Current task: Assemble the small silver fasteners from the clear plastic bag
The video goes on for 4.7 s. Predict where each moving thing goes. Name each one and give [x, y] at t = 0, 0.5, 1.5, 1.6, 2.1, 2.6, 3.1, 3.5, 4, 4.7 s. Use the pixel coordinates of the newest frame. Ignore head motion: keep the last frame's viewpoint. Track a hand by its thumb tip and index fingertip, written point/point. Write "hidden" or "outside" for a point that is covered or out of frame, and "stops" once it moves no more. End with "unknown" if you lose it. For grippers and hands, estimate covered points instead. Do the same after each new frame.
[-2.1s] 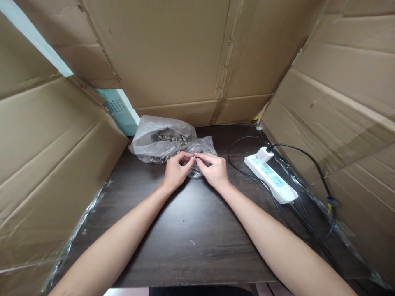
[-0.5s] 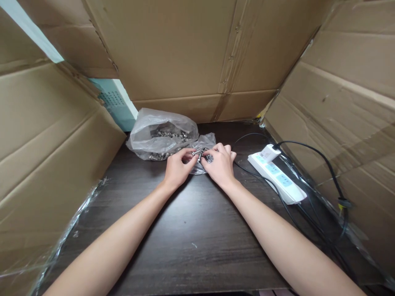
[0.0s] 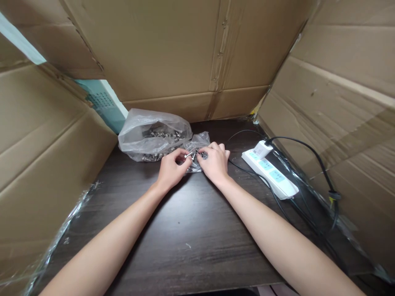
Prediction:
left hand: [191, 158]/[191, 156] [191, 156]/[191, 158] [191, 156]/[192, 157] [191, 156]/[192, 157] [196, 163]/[198, 163] [192, 158]/[194, 159] [193, 159]/[195, 160] [192, 158]/[193, 158] [191, 157]/[193, 158] [193, 159]/[193, 153]
right hand: [198, 154]/[198, 154] [196, 151]/[195, 152] [193, 154]/[187, 153] [193, 153]/[188, 153] [196, 149]/[201, 166] [198, 149]/[202, 171] [199, 153]/[195, 160] [201, 152]/[198, 161] [197, 154]/[193, 154] [197, 151]/[196, 157]

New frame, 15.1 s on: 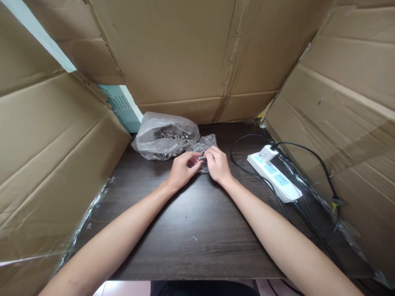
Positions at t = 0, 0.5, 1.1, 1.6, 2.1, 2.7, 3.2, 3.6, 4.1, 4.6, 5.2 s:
right hand: [206, 151]/[204, 162] [206, 156]/[204, 161] [206, 157]/[203, 160] [207, 156]/[203, 161] [202, 157]/[202, 160] [203, 154]/[204, 160] [203, 155]/[203, 157] [202, 154]/[200, 156] [202, 152]/[201, 156] [199, 155]/[198, 155] [202, 152]/[203, 160]

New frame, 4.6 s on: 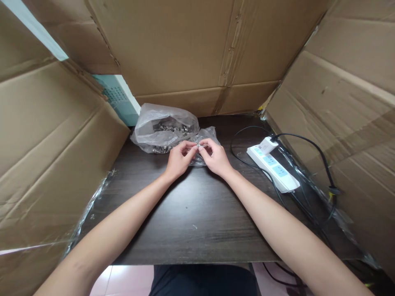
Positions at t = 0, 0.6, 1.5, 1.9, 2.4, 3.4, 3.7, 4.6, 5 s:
small silver bolt: hidden hidden hidden hidden hidden hidden hidden [193, 144] [200, 153]
left hand: [199, 147]/[198, 147] [200, 150]/[199, 148] [162, 132]/[161, 130] [162, 137]/[160, 135] [199, 161]/[205, 159] [194, 154]/[195, 152] [198, 157]/[203, 153] [191, 147]/[192, 145] [198, 156]/[199, 153]
right hand: [199, 147]/[198, 147] [202, 144]/[203, 152] [206, 149]/[204, 154] [202, 154]/[197, 153] [209, 148]/[202, 148] [201, 153]/[199, 153] [204, 153]/[202, 152] [203, 150]/[199, 148] [205, 150]/[203, 137]

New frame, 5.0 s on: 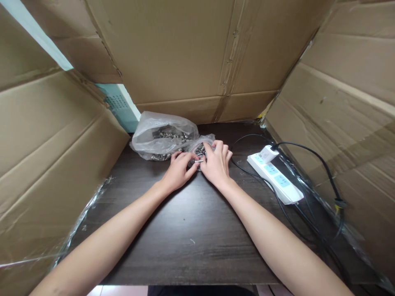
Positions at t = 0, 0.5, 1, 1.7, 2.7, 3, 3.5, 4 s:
small silver bolt: [199, 161] [196, 157] [197, 158] [196, 158] [195, 155] stops
right hand: [204, 157]/[202, 144] [202, 152]/[201, 147] [200, 145]/[199, 148] [205, 152]/[202, 153] [197, 155]/[194, 154] [198, 155]/[194, 155] [198, 155]/[195, 152] [197, 156]/[193, 156]

